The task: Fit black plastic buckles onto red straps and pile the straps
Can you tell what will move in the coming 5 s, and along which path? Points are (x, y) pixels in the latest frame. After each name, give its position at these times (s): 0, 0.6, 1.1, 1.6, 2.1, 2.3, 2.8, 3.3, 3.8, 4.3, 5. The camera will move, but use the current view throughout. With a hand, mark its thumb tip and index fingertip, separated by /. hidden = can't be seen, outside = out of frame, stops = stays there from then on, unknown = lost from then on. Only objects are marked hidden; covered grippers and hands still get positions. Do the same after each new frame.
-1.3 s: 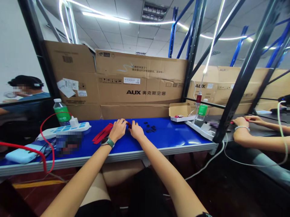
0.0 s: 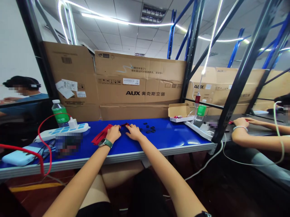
red strap with black buckles: (127, 125) (126, 119) stops
red strap: (106, 131) (130, 132) (129, 132) (129, 132) (129, 132) (130, 133) (130, 133) (131, 133) (129, 132) stops
black plastic buckle: hidden hidden hidden hidden hidden hidden hidden (126, 127) (120, 126) (124, 128) (125, 128)
left hand: (117, 131)/(121, 129) (123, 131)/(129, 131) (127, 131)/(129, 129) (127, 132)/(129, 131) unknown
right hand: (126, 134)/(125, 127) (138, 130)/(138, 128) (133, 127)/(130, 124) (131, 130)/(131, 130) (145, 126)/(146, 125) (146, 126)/(145, 126) (147, 124)/(146, 123) (127, 127)/(127, 125) (127, 131)/(124, 130) (127, 129)/(126, 130) (128, 129)/(126, 126)

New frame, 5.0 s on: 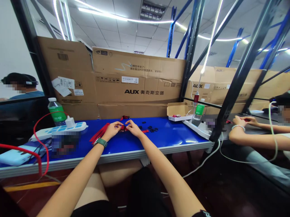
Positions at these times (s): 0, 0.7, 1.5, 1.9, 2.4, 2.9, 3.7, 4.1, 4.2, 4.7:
left hand: (123, 127)/(123, 125) (125, 127)/(123, 125) (125, 128)/(124, 126) (124, 127)/(123, 126) (121, 124)/(120, 122) (123, 131)/(125, 127) (124, 132)/(125, 130) (122, 129)/(122, 131) (123, 129)/(124, 130) (130, 135)/(131, 133)
right hand: (126, 128)/(125, 125) (126, 127)/(126, 126) (126, 128)/(127, 126) (122, 132)/(124, 125) (122, 127)/(123, 122) (127, 130)/(125, 129) (132, 129)/(129, 127) (142, 127)/(138, 126) (140, 127)/(137, 124) (130, 123)/(131, 121)

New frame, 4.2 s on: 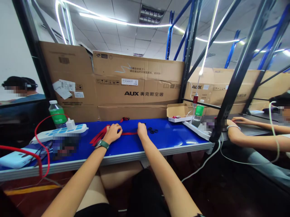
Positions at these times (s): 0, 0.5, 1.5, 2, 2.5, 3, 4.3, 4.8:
red strap: (129, 133) (127, 135) (124, 130) (125, 130) (125, 131) (129, 132) (124, 133) (126, 130)
black plastic buckle: hidden (129, 123) (126, 127) (125, 129) (127, 131) hidden hidden hidden
left hand: (123, 131)/(124, 132) (130, 136)/(131, 135) (125, 128)/(126, 129) (125, 129)/(125, 129) (127, 133)/(128, 130) (125, 133)/(125, 130) (124, 130)/(127, 130) (125, 127)/(127, 127)
right hand: (140, 128)/(137, 126) (130, 124)/(131, 123) (128, 126)/(128, 129) (127, 128)/(127, 128) (129, 130)/(129, 130) (137, 125)/(136, 122) (127, 133)/(127, 132) (129, 127)/(128, 128)

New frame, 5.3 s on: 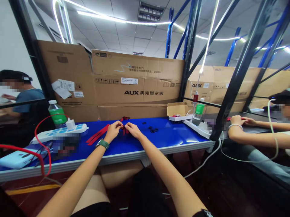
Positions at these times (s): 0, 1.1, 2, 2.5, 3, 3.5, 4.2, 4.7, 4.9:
right hand: (125, 127)/(125, 129) (126, 127)/(127, 123) (126, 124)/(127, 121) (126, 124)/(126, 124) (125, 124)/(125, 124) (125, 126)/(126, 126) (126, 125)/(126, 125) (126, 126)/(125, 124) (125, 125)/(127, 121)

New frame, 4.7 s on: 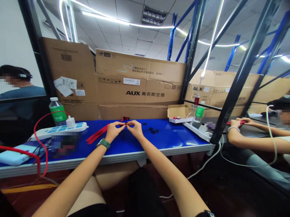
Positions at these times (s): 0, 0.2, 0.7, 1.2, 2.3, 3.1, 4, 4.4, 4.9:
red strap: (126, 125) (125, 124) (126, 124) (127, 123) (127, 125) (127, 128) (138, 127) (136, 127) (139, 124)
red strap: (99, 134) (99, 134) (99, 134) (99, 134) (99, 134) (99, 134) (99, 136) (99, 137) (133, 134)
left hand: (125, 126)/(125, 124) (126, 125)/(125, 124) (125, 125)/(124, 124) (126, 127)/(124, 127) (122, 125)/(122, 127) (121, 128)/(122, 125) (115, 130)/(115, 129) (116, 131)/(115, 132) (129, 133)/(130, 132)
right hand: (127, 126)/(127, 124) (127, 125)/(129, 121) (126, 124)/(129, 123) (125, 128)/(125, 124) (123, 129)/(125, 125) (123, 131)/(126, 128) (137, 129)/(140, 124) (139, 129)/(138, 124) (147, 128)/(148, 127)

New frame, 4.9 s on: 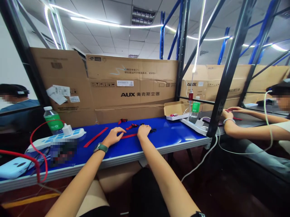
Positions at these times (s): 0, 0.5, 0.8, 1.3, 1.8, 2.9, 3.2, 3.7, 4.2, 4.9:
red strap: (129, 136) (126, 137) (123, 137) (130, 134) (132, 133) (128, 135) (128, 136) (128, 137) (125, 138) (120, 142)
black plastic buckle: hidden (125, 130) (116, 128) (115, 131) (121, 131) (123, 131) (123, 130) stops
left hand: (125, 135)/(127, 134) (125, 133)/(125, 129) (118, 129)/(118, 129) (116, 130)/(115, 130) (120, 131)/(119, 131) (120, 131)/(122, 131) (121, 130)/(123, 131) (122, 131)/(124, 130) (121, 130)/(124, 129) (120, 128)/(122, 129)
right hand: (144, 128)/(145, 127) (126, 129)/(125, 127) (122, 132)/(120, 129) (124, 132)/(123, 132) (125, 132)/(124, 132) (124, 131)/(124, 130) (126, 127)/(125, 126) (123, 128)/(125, 127) (124, 129)/(125, 126) (124, 130)/(123, 128)

